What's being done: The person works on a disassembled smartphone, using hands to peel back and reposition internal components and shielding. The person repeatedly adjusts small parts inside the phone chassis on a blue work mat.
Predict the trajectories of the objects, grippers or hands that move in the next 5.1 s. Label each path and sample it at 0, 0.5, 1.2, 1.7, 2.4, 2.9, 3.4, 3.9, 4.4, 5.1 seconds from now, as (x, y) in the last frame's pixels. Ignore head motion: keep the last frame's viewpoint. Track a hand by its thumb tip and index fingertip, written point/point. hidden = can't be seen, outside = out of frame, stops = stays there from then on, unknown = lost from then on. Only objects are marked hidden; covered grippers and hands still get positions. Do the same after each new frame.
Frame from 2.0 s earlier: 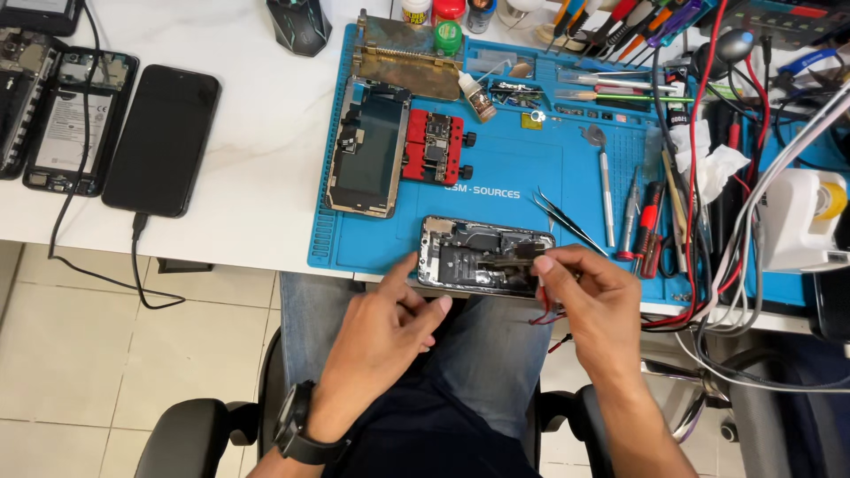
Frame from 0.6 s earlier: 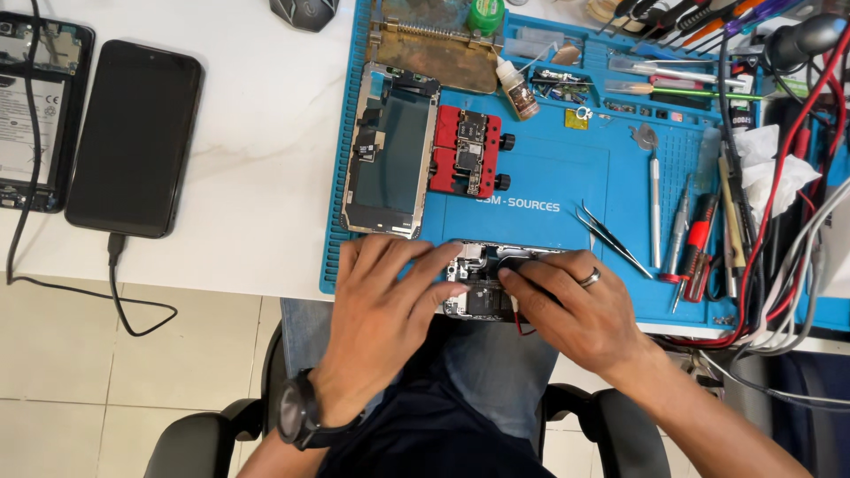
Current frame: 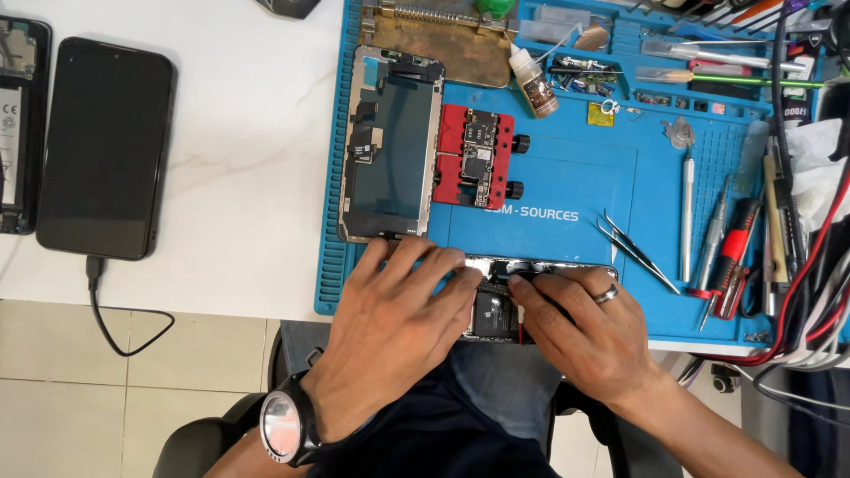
left hand: (468, 291)/(469, 276) (468, 289)/(470, 270) (461, 279)/(471, 266) (462, 274)/(471, 266) (463, 280)/(467, 271) (463, 285)/(470, 270) (458, 280)/(467, 269) (463, 279)/(467, 274) (466, 278)/(467, 273) (471, 275)/(471, 272)
right hand: (523, 295)/(516, 283) (526, 294)/(513, 281) (525, 300)/(510, 283) (527, 313)/(512, 288) (524, 317)/(511, 285) (511, 311)/(521, 285) (514, 299)/(512, 279) (511, 296)/(511, 279) stops

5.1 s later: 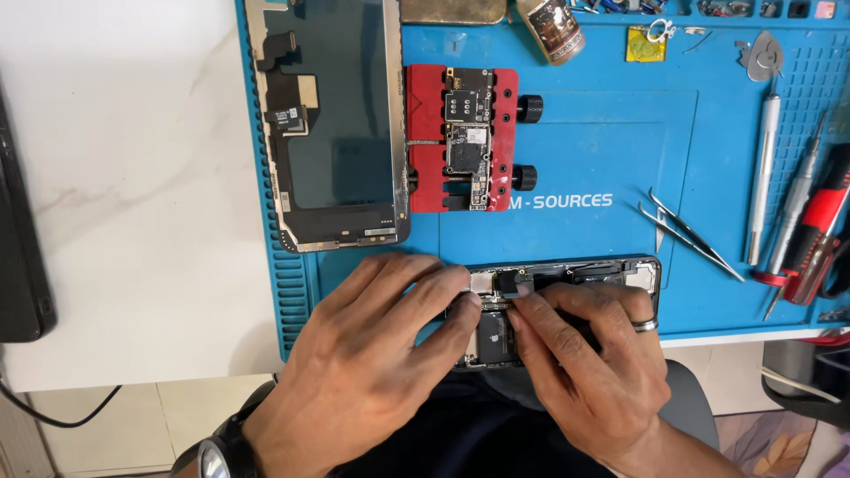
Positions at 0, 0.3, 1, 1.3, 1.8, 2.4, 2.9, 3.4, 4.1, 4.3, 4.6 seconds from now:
opened smartphone chassis: (554, 312) (556, 311) (562, 311) (563, 312) (567, 317) (568, 317) (567, 319) stops
left hand: (468, 312)/(467, 307) (469, 317)/(471, 303) (467, 319)/(475, 305) (473, 324)/(475, 306) (473, 308)/(477, 309) (477, 309)/(477, 311) (475, 303)/(475, 313) (490, 314)/(480, 313) (483, 317)/(466, 328) (487, 317)/(473, 324) (467, 300)/(468, 314)

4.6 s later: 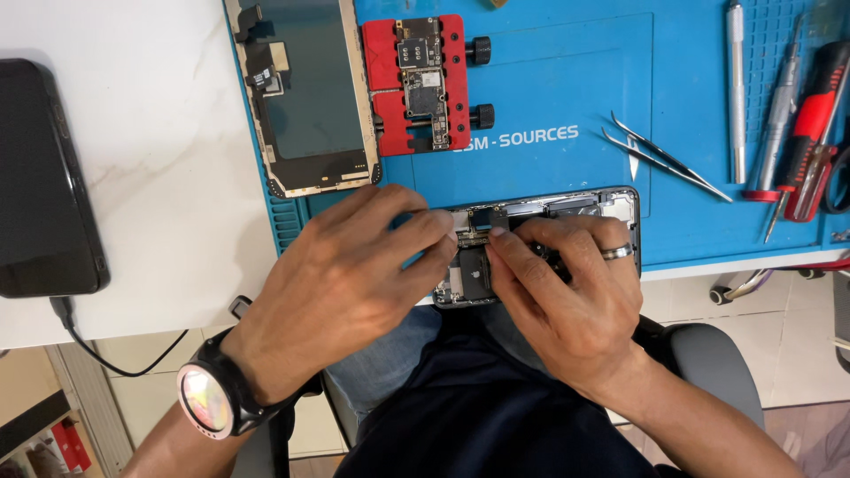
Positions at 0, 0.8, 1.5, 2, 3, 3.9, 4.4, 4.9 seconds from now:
black power connector with red wires: (502, 247) (520, 257) (522, 258) (523, 258) (523, 260) (520, 253) (526, 253) (528, 242)
left hand: (436, 233)/(437, 244) (435, 238)/(438, 247) (447, 242)/(436, 246) (435, 230)/(438, 242) (447, 246)/(430, 248) (446, 245)/(431, 257) (455, 244)/(439, 255) (453, 238)/(444, 247)

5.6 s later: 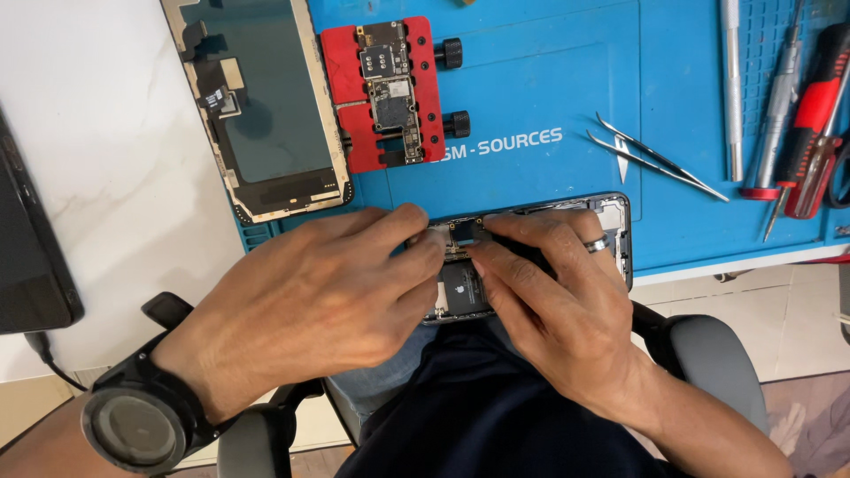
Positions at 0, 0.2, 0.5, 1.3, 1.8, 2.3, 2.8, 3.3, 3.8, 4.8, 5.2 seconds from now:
opened smartphone chassis: (523, 258) (523, 258) (513, 263) (471, 284) (464, 288) (462, 287) stops
black power connector with red wires: (515, 252) (513, 253) (507, 255) (477, 274) (469, 279) (468, 277) (465, 273) (470, 269) (459, 274) stops
left hand: (416, 268)/(403, 278) (424, 268)/(407, 281) (416, 258)/(416, 261) (387, 276)/(371, 267) (388, 280)/(380, 286) (390, 274)/(378, 289) (394, 275)/(384, 283) (397, 279)/(388, 284) (398, 278)/(389, 281) (401, 271)/(375, 268) (392, 264)/(378, 291)
right hand: (484, 261)/(477, 243) (482, 261)/(478, 243) (471, 261)/(465, 248) (438, 264)/(419, 246) (426, 267)/(423, 255) (435, 264)/(423, 258) (432, 266)/(423, 253) (430, 268)/(421, 251) (422, 273)/(416, 261) (421, 273)/(411, 258) (422, 272)/(419, 259)

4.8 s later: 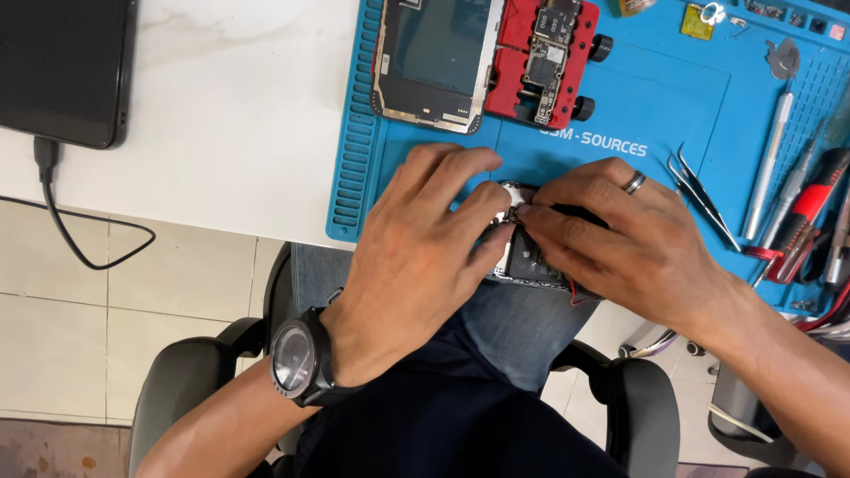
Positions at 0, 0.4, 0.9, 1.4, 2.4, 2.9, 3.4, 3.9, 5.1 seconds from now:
opened smartphone chassis: (568, 239) (566, 240) (567, 241) (577, 244) (594, 248) (606, 253) (611, 251) (608, 251) (615, 245)
black power connector with red wires: (568, 231) (567, 232) (569, 227) (584, 233) (587, 245) (602, 247) stops
left hand: (508, 217)/(497, 202) (502, 208)/(486, 226) (500, 210)/(490, 219) (495, 210)/(498, 226) (532, 205)/(502, 231) (543, 223)/(522, 224) (549, 217)/(524, 230) (542, 213)/(540, 221) (542, 220)/(525, 229)
right hand: (527, 224)/(523, 208) (529, 223)/(528, 211) (524, 227)/(524, 210) (547, 239)/(552, 163) (560, 236)/(577, 214) (575, 230)/(587, 228) (578, 225)/(587, 231) (587, 231)/(578, 228) (570, 235)/(572, 225)

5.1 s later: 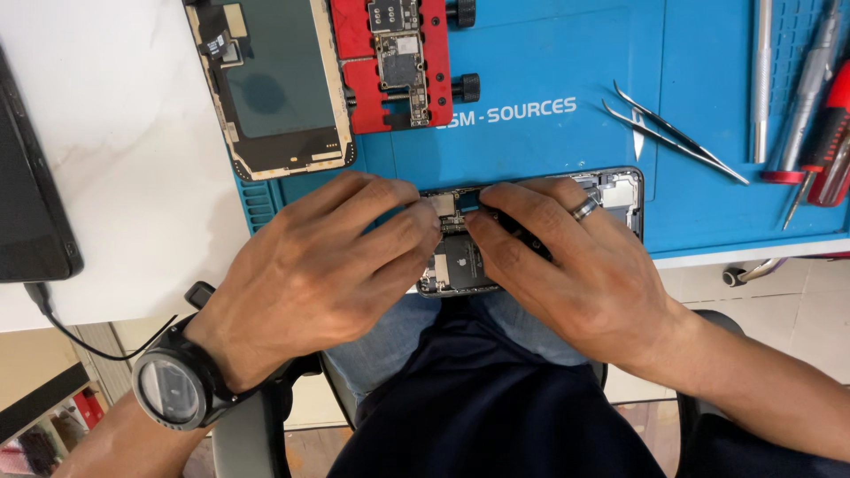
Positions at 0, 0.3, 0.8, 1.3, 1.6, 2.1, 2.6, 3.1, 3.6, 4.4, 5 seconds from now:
opened smartphone chassis: (529, 232) (528, 230) (528, 226) (526, 233) (524, 241) (521, 243) (514, 242) (503, 244) (513, 240) (504, 238) (503, 239)
black power connector with red wires: (518, 232) (517, 232) (518, 242) hidden hidden hidden (576, 384) (539, 264) (503, 254) (490, 257) (496, 258)
left hand: (429, 232)/(417, 245) (432, 238)/(423, 237) (437, 252)/(428, 235) (431, 243)/(416, 248) (421, 242)/(422, 246) (414, 226)/(406, 256) (414, 231)/(414, 247) (409, 235)/(402, 267) (429, 257)/(413, 279) (432, 247)/(424, 255) (429, 245)/(427, 256)
right hand: (479, 233)/(476, 221) (482, 232)/(474, 217) (465, 260)/(470, 170) (472, 241)/(453, 152) (484, 258)/(463, 156) (505, 299)/(476, 267) (514, 363)/(498, 333) (567, 278)/(568, 241) (546, 252)/(520, 230) (517, 247)/(503, 237) (519, 250)/(506, 237)

